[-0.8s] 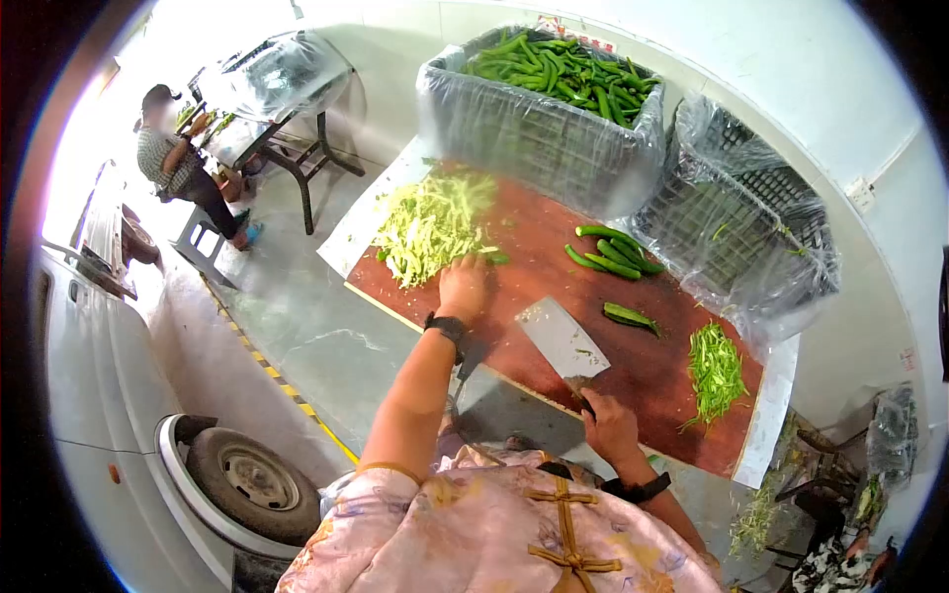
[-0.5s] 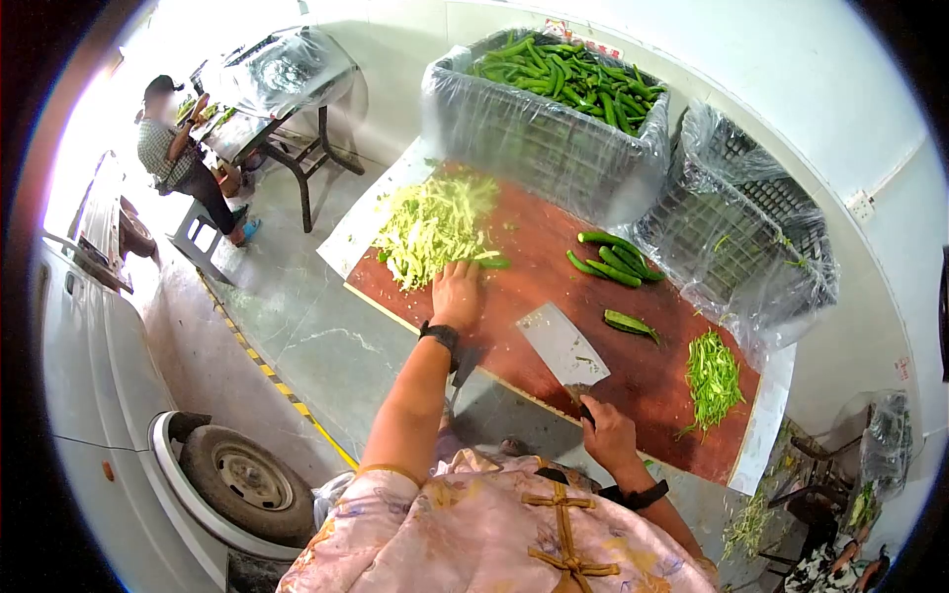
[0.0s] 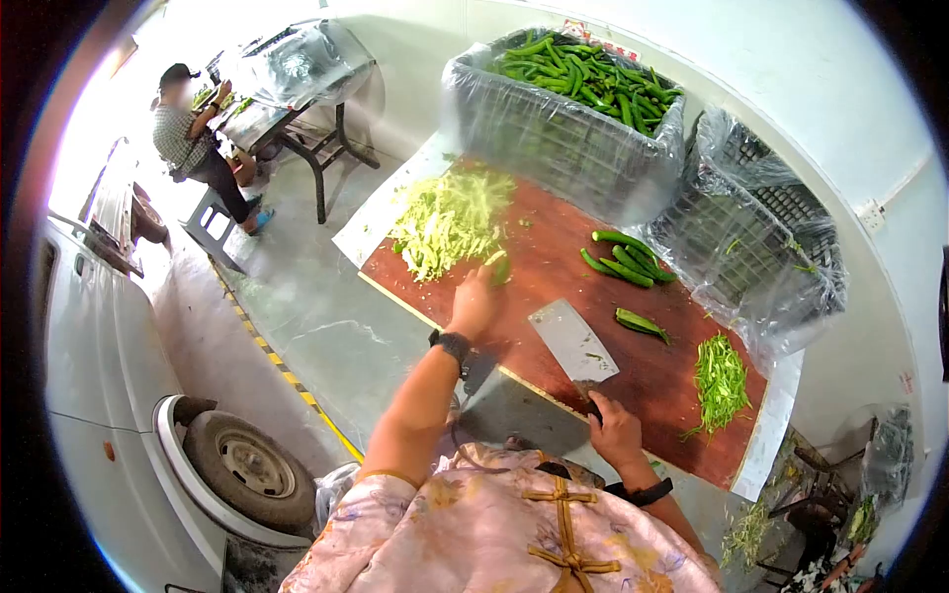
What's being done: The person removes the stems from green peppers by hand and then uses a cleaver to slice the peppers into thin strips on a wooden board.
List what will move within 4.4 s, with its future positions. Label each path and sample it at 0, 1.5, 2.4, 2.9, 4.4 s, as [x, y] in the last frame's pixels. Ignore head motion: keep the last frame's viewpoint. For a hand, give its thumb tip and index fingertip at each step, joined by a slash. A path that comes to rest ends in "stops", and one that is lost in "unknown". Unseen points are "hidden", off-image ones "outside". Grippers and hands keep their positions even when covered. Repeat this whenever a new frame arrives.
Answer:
steel cleaver: [574, 344] [546, 349] [524, 335] [517, 328] [562, 345]
split green pepper piece: [500, 271] [489, 304] [476, 303] [475, 301] [487, 291]
left hand: [494, 284]/[493, 273] [495, 349]/[498, 337] [493, 351]/[494, 342] [492, 352]/[493, 341] [464, 294]/[463, 283]
right hand: [591, 413]/[593, 389] [573, 414]/[572, 388] [552, 397]/[548, 373] [545, 387]/[538, 365] [595, 412]/[594, 388]

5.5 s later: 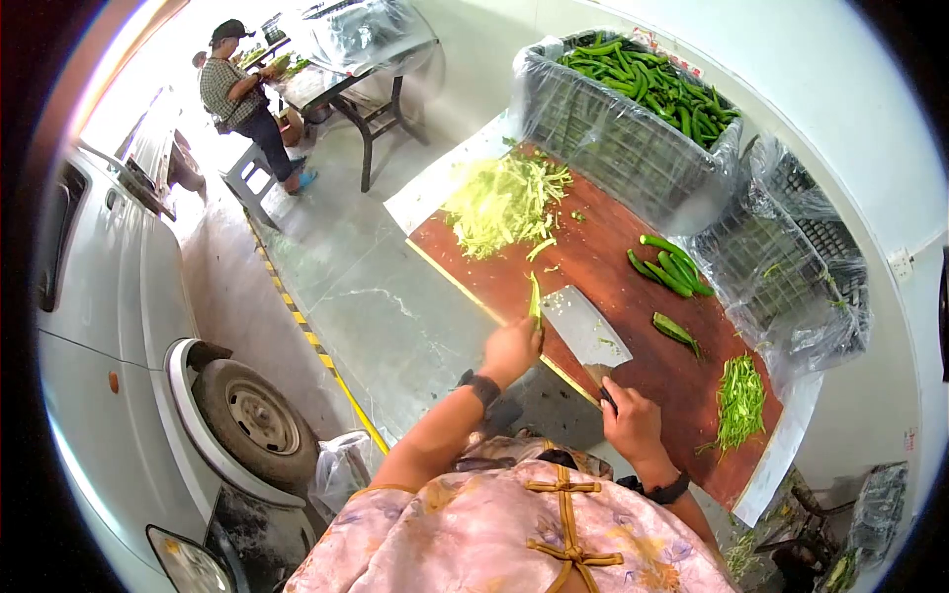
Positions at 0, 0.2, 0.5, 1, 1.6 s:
steel cleaver: [587, 331] [584, 341] [580, 337] [558, 321] [542, 308]
split green pepper piece: [535, 299] [535, 300] [533, 302] [521, 287] [505, 273]
right hand: [606, 401]/[608, 377] [604, 410]/[605, 386] [596, 405]/[597, 381] [579, 387]/[579, 362] [565, 369]/[562, 347]

